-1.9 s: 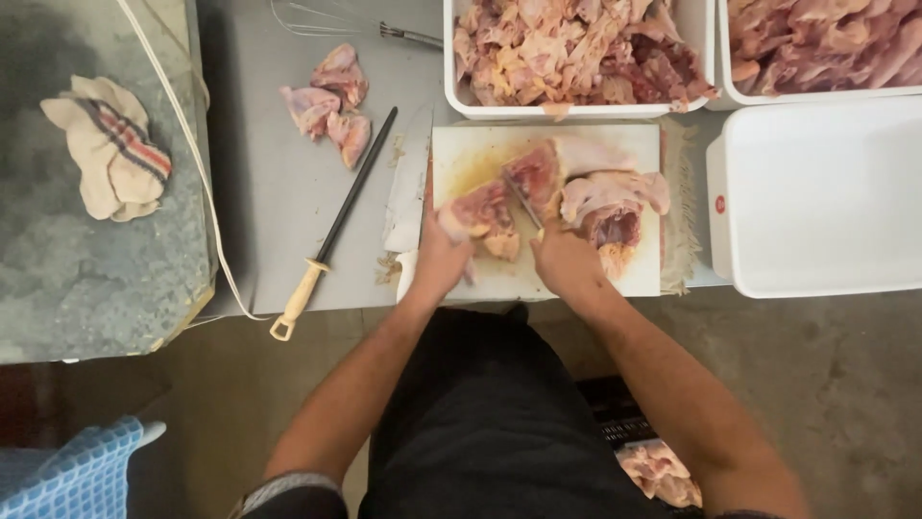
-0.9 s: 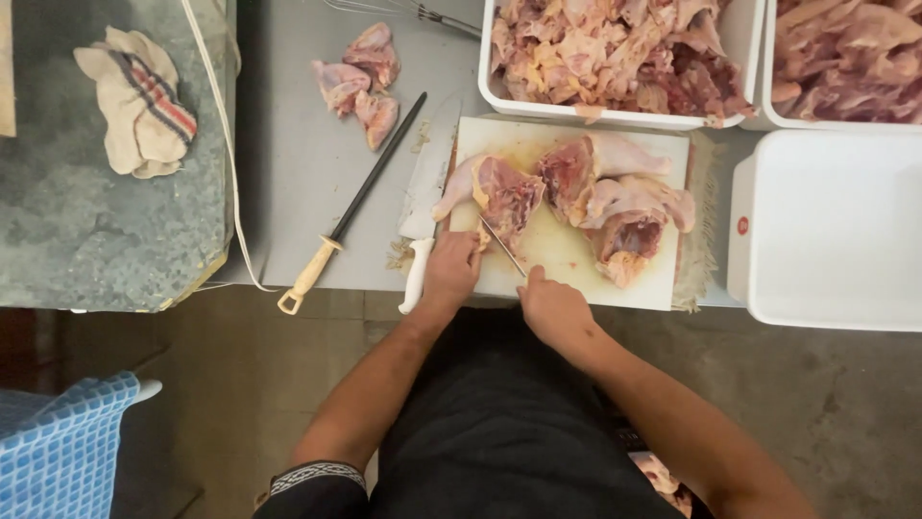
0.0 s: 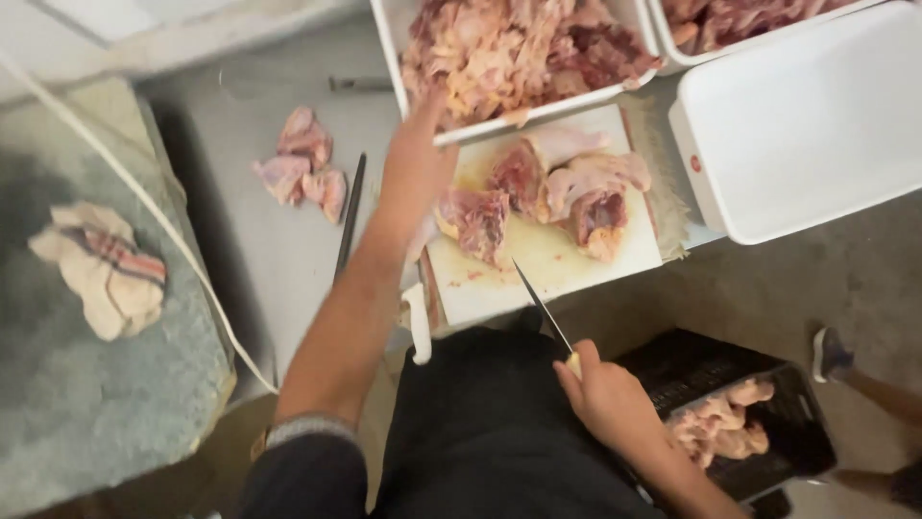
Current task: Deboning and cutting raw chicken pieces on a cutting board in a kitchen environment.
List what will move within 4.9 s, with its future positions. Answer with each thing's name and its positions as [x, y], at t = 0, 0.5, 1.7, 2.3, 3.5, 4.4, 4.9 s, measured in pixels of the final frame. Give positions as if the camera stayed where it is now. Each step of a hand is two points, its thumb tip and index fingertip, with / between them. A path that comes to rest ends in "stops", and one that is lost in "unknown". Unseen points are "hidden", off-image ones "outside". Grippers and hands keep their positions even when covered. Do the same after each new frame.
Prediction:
boning knife with cream handle: [559, 336] [600, 333] outside outside [661, 223] [638, 236] [606, 218]
chicken leg quarter: [470, 221] [479, 222] outside outside stops
chicken leg quarter: [536, 164] [536, 164] [536, 164] [536, 164] [537, 166] [501, 198] [481, 196]
left hand: [451, 141]/[446, 83] [450, 240]/[451, 227] outside outside [514, 195]/[495, 176] [495, 179]/[495, 169] [454, 224]/[463, 216]
right hand: [558, 371]/[582, 366] [591, 360]/[609, 364] outside outside [656, 259]/[658, 247] [636, 264]/[638, 250] [608, 247]/[610, 236]

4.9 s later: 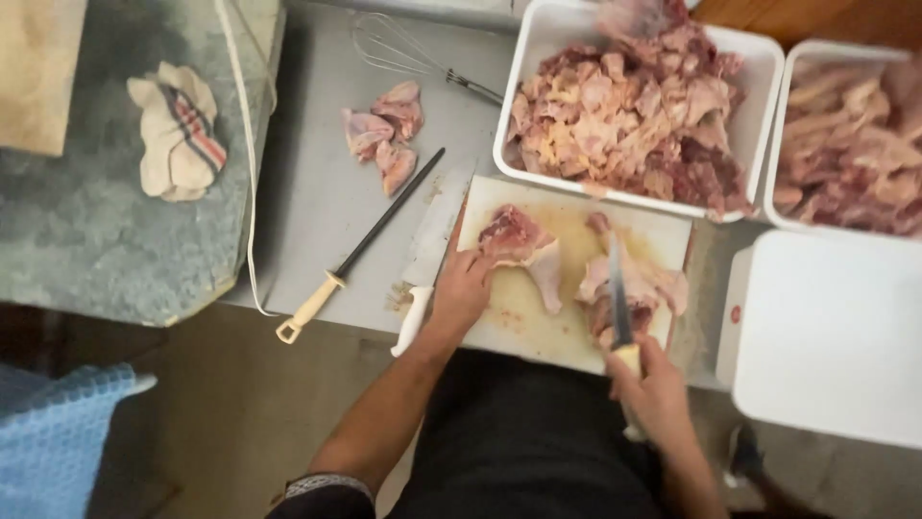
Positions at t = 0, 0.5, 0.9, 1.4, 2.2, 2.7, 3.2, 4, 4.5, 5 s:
boning knife with cream handle: [622, 329] [679, 387] [696, 402] outside outside outside [865, 387] [675, 379] [682, 381] [674, 319]
chicken leg quarter: [521, 248] [523, 249] [501, 240] [588, 233] outside outside outside stops
bony chicken carcass piece: [628, 291] [628, 291] [628, 291] [628, 291] [628, 291] [628, 291] [628, 291] [609, 285] [562, 244] [585, 252]
left hand: [485, 259]/[497, 256] [510, 292]/[543, 263] [547, 291]/[554, 283] [605, 236]/[607, 238] outside outside [861, 203]/[846, 187] [582, 261]/[587, 247] [523, 307]/[523, 272] [554, 275]/[576, 253]
right hand: [611, 356]/[618, 346] [656, 409]/[657, 411] [678, 421]/[685, 409] outside outside outside [855, 408]/[856, 393] [657, 397]/[665, 383] [661, 404]/[679, 383] [658, 344]/[680, 327]

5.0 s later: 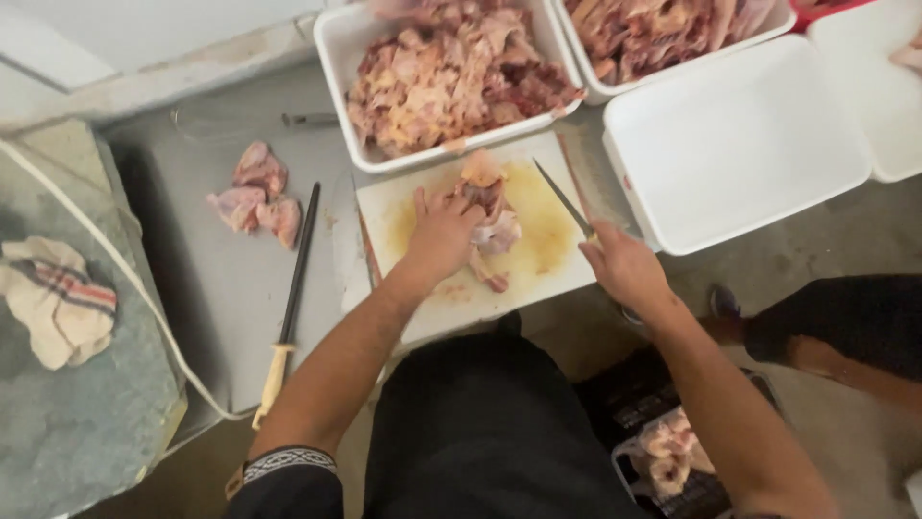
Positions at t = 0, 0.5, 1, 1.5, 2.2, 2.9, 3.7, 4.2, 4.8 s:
boning knife with cream handle: [582, 223] [533, 273] [524, 266] [536, 272] [530, 270] [523, 277] [539, 255] [545, 230] [535, 235]
bony chicken carcass piece: [484, 213] [475, 225] [468, 225] [477, 226] [474, 221] [475, 225] [478, 210] [471, 217] [471, 217]
left hand: [472, 247]/[477, 219] [465, 260]/[464, 217] [464, 255]/[474, 239] [467, 250]/[467, 246] [464, 243]/[464, 243] [459, 241]/[466, 234] [485, 229]/[483, 208] [433, 381]/[404, 372] [447, 275]/[423, 250]
right hand: [583, 251]/[591, 227] [555, 306]/[559, 293] [537, 283]/[546, 276] [549, 289]/[557, 280] [555, 293]/[560, 284] [542, 301]/[547, 292] [559, 268]/[554, 252] [557, 246]/[566, 229] [555, 251]/[553, 230]

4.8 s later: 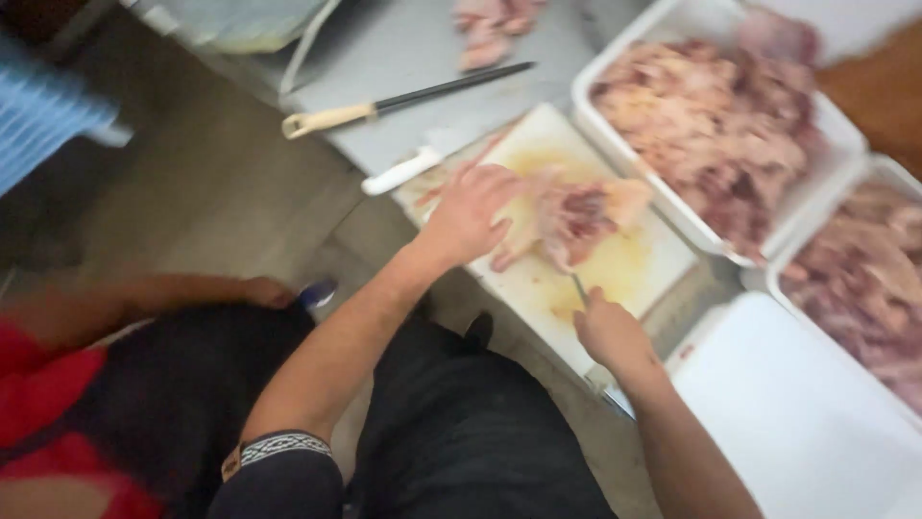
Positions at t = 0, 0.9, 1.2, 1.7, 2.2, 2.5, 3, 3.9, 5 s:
boning knife with cream handle: [582, 293] [567, 297] [568, 325] [629, 295] [634, 270] [604, 325] [591, 275] [578, 303] [610, 386]
bony chicken carcass piece: [576, 216] [587, 225] [598, 207] [583, 221] [562, 235] [582, 223] [600, 217] [611, 206] [570, 224]
left hand: [510, 223]/[528, 187] [564, 226]/[569, 226] [565, 225]/[576, 217] [580, 213]/[601, 187] [523, 262]/[534, 223] [567, 256]/[575, 218] [587, 246]/[591, 209] [606, 230]/[594, 194] [610, 296]/[608, 288]
right hand: [577, 318]/[595, 309] [563, 324]/[571, 322] [569, 357]/[574, 358] [605, 294]/[608, 290] [612, 276]/[629, 288] [596, 346]/[606, 336] [585, 289]/[591, 295] [570, 328]/[576, 330] [596, 405]/[608, 412]

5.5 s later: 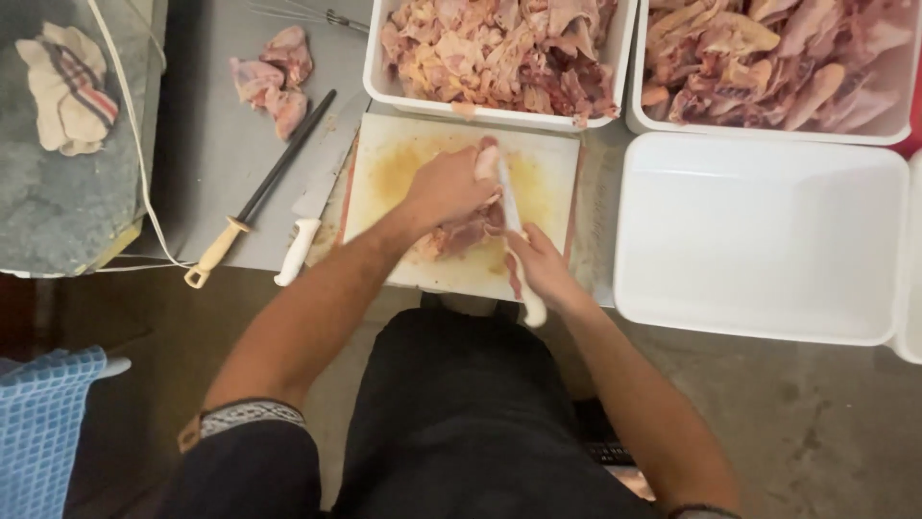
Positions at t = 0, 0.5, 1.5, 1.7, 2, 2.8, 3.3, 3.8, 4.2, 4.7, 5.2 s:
boning knife with cream handle: [514, 228] [489, 224] [438, 296] [510, 292] [471, 257] [488, 290] [537, 238] [509, 246] [539, 242] [512, 260] [480, 240]
bony chicken carcass piece: [470, 219] [455, 216] [467, 209] [479, 204] [508, 201] [506, 192] [480, 218] [467, 228] [474, 232] [459, 219] [465, 220]
left hand: [499, 186]/[481, 169] [489, 172]/[486, 147] [458, 176]/[463, 168] [453, 187]/[440, 172] [459, 209]/[447, 216] [454, 211]/[454, 215] [457, 219]/[480, 177] [472, 195]/[466, 188] [462, 184]/[468, 198] [484, 172]/[462, 172] [450, 149]/[462, 146]
right hand: [510, 232]/[507, 238] [481, 229]/[478, 238] [424, 317]/[439, 325] [498, 315]/[511, 324] [453, 271]/[458, 279] [464, 321]/[474, 321] [507, 216]/[530, 224] [478, 259]/[517, 252] [496, 243]/[540, 235] [519, 287]/[527, 265] [478, 268]/[485, 229]

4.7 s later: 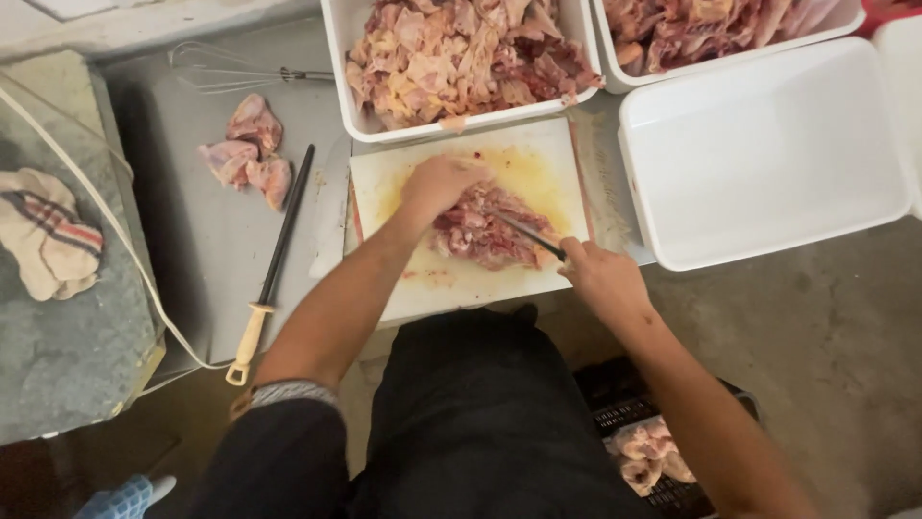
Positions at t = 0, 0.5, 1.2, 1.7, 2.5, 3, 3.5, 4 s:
boning knife with cream handle: [550, 248] [526, 240] [491, 224] [495, 232] [478, 225] [512, 292] [550, 259] [486, 278]
bony chicken carcass piece: [490, 226] [498, 225] [473, 224] [470, 226] [465, 225] [480, 229] [522, 196] [515, 203]
left hand: [505, 174]/[476, 180] [463, 162]/[471, 155] [430, 175]/[434, 158] [427, 179]/[428, 162] [431, 178]/[433, 153] [454, 241]/[453, 190] [473, 202]/[476, 172] [467, 234]/[466, 202]
right hand: [565, 272]/[568, 249] [534, 268]/[526, 228] [490, 250]/[485, 213] [493, 256]/[494, 220] [484, 254]/[478, 217] [520, 334]/[520, 292] [554, 299]/[552, 262] [483, 304]/[495, 272]

